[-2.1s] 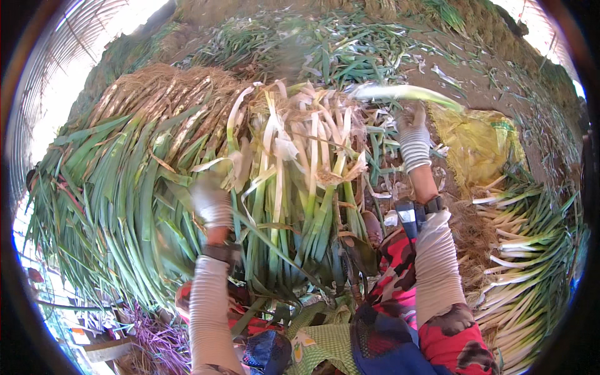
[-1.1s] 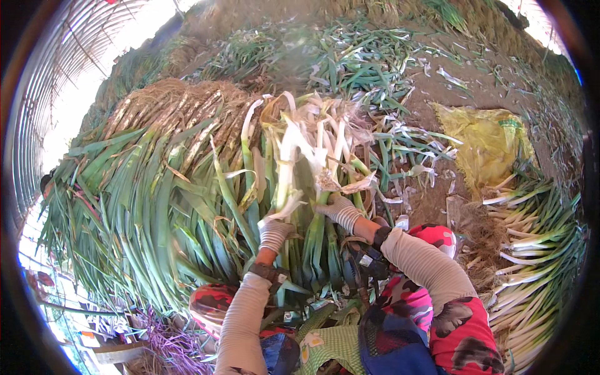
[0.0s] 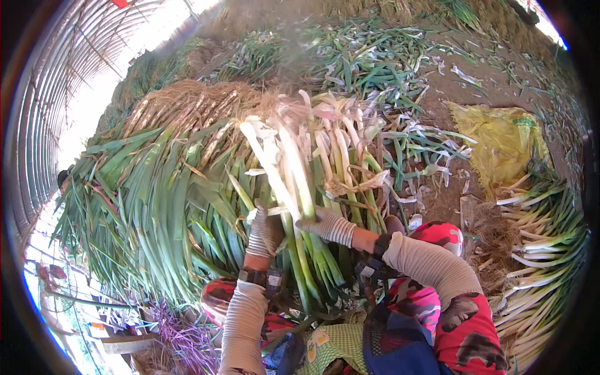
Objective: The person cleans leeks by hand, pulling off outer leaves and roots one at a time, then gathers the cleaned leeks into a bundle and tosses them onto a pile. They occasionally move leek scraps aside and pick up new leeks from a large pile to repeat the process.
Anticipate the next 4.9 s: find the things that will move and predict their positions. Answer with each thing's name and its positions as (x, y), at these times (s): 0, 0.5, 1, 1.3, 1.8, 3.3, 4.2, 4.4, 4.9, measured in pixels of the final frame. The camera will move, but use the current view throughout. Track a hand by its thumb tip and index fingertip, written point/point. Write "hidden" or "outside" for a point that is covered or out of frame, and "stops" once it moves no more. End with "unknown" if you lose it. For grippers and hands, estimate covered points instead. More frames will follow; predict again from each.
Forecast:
first bunch of leeks: (295, 208) (301, 208) (298, 202) (286, 200) (297, 204) (306, 217) (302, 207) (309, 210) (313, 206)
long white-green leaf strip: hidden (265, 175) (178, 158) (216, 192) stops
left hand: (258, 201)/(284, 202) (255, 177)/(253, 171) (213, 178)/(221, 173) (308, 211)/(281, 201) (310, 244)/(311, 228) (290, 190)/(279, 145) (320, 241)/(312, 220) (325, 249)/(321, 226) (310, 227)/(320, 208)
right hand: (296, 221)/(303, 218) (300, 234)/(294, 228) (297, 225)/(294, 220) (292, 250)/(297, 235) (312, 202)/(311, 179) (341, 74)/(345, 64) (399, 97)/(390, 51) (369, 180)/(355, 144) (330, 221)/(307, 213)

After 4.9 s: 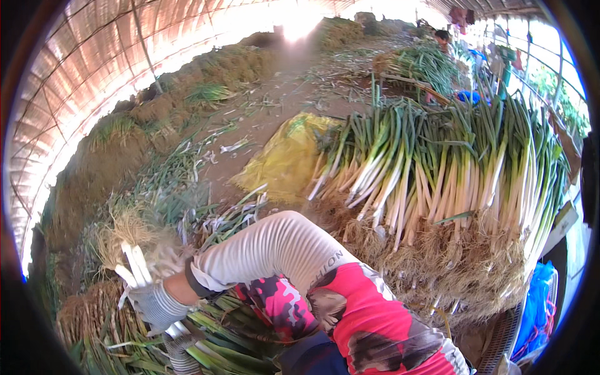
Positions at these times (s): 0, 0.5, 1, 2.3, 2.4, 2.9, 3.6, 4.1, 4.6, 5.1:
first bunch of leeks: (169, 317) (377, 115) (368, 189) hidden hidden hidden hidden hidden hidden hidden
second bunch of leeks: hidden hidden (201, 309) (197, 299) (200, 307) (192, 308) (212, 345) (196, 333) (189, 358) (155, 360)
left hand: (184, 331)/(184, 318) (130, 338)/(124, 330) (206, 344)/(203, 340) (223, 313)/(209, 314) (223, 313)/(209, 313) (217, 321)/(217, 323) (222, 350)/(223, 345) (216, 338)/(219, 335) (216, 372)/(219, 357) (172, 362)/(163, 350)
right hand: (168, 314)/(157, 318) (388, 146)/(389, 130) (346, 233)/(348, 223) (253, 328)/(233, 317) (253, 321)/(231, 308) (244, 280)/(237, 266) (226, 304)/(214, 286) (202, 301)/(187, 271) (173, 250)/(181, 245) (214, 260)/(211, 256)

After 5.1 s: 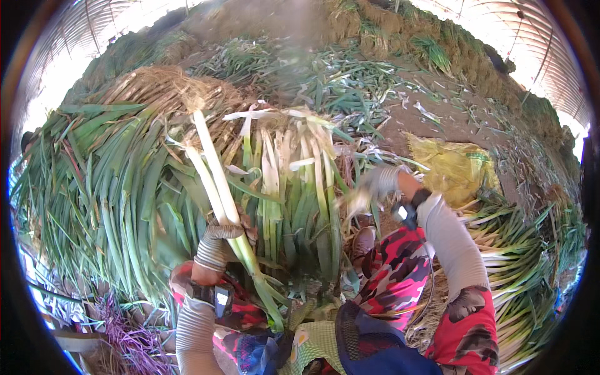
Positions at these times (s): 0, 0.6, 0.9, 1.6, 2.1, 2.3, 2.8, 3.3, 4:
second bunch of leeks: (228, 216) (260, 215) (268, 215) (259, 201) (272, 200) (275, 208) (281, 228) (283, 230) (337, 233)
peeled white leek skins: hidden hidden hidden hidden hidden hidden (285, 161) (367, 98) (374, 111)
left hand: (238, 231)/(239, 208) (260, 216)/(259, 199) (262, 214)/(263, 199) (248, 201)/(246, 195) (264, 205)/(258, 192) (265, 225)/(270, 208) (252, 265)/(274, 236) (242, 272)/(270, 250) (314, 283)/(331, 258)
right hand: (370, 185)/(368, 177) (319, 207)/(338, 187) (310, 218)/(328, 200) (307, 197)/(310, 180) (263, 262)/(262, 230) (275, 181)/(284, 132) (278, 180)/(276, 174) (353, 95)/(353, 94) (376, 128)/(368, 124)

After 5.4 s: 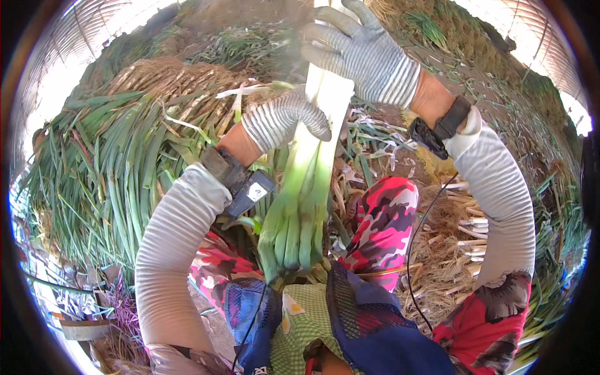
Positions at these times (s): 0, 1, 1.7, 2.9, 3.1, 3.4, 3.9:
second bunch of leeks: (314, 136) (500, 278) hidden hidden hidden hidden hidden
third bunch of leeks: hidden hidden (259, 150) (260, 155) (265, 147) (270, 160) (264, 157)
brown twine strip: hidden hidden (296, 170) (348, 39) hidden hidden hidden
left hand: (327, 122)/(333, 120) (213, 179)/(214, 174) (271, 174)/(269, 164) (270, 185)/(263, 173) (273, 164)/(262, 152) (279, 179)/(270, 171) (275, 170)/(264, 162)
right hand: (341, 65)/(309, 44) (480, 284)/(489, 285) (325, 172)/(323, 164) (319, 152)/(327, 149) (306, 162)/(324, 156) (303, 160)/(323, 151) (306, 157)/(320, 149)

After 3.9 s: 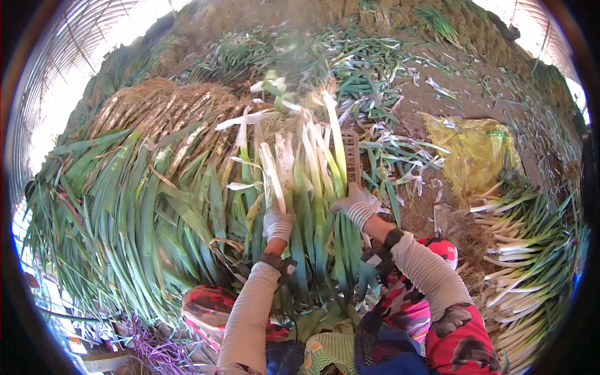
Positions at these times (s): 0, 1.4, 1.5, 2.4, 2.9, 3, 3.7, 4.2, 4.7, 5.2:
third bunch of leeks: (278, 199) (222, 247) (226, 242) (258, 187) (168, 194) (163, 209) (286, 254) (269, 294) (291, 285) (276, 235)
peeled green outer leaves: hidden hidden hidden hidden hidden hidden hidden hidden (413, 90) (409, 132)
left hand: (293, 213)/(279, 203) (245, 252)/(244, 234) (246, 249)/(245, 232) (282, 180)/(272, 182) (191, 208)/(181, 187) (190, 236)/(183, 207) (291, 287)/(293, 279) (266, 346)/(288, 307) (304, 317)/(309, 285) (295, 263)/(286, 244)
right hand: (330, 204)/(344, 190) (317, 203)/(325, 189) (318, 202)/(323, 189) (308, 256)/(299, 235) (352, 189)/(336, 161) (362, 170)/(346, 139) (284, 267)/(265, 240) (313, 293)/(287, 279) (432, 45)/(438, 45) (397, 94)/(404, 73)

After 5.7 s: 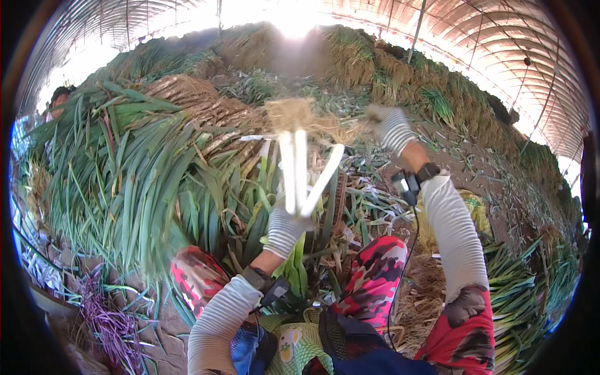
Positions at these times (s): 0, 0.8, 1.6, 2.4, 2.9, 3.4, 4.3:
third bunch of leeks: (297, 204) (315, 199) (541, 258) hidden hidden hidden hidden
leek with loose skin: hidden hidden hidden (285, 203) (284, 202) (289, 199) (290, 226)
left hand: (318, 221)/(305, 206) (325, 213)/(328, 192) (221, 204)/(222, 199) (291, 229)/(293, 219) (284, 228)/(275, 214) (217, 150)/(209, 131) (292, 242)/(288, 233)
right hand: (360, 127)/(358, 122) (349, 145)/(334, 130) (530, 273)/(538, 270) (405, 240)/(407, 231) (310, 209)/(323, 201) (368, 166)/(369, 166) (303, 217)/(310, 215)

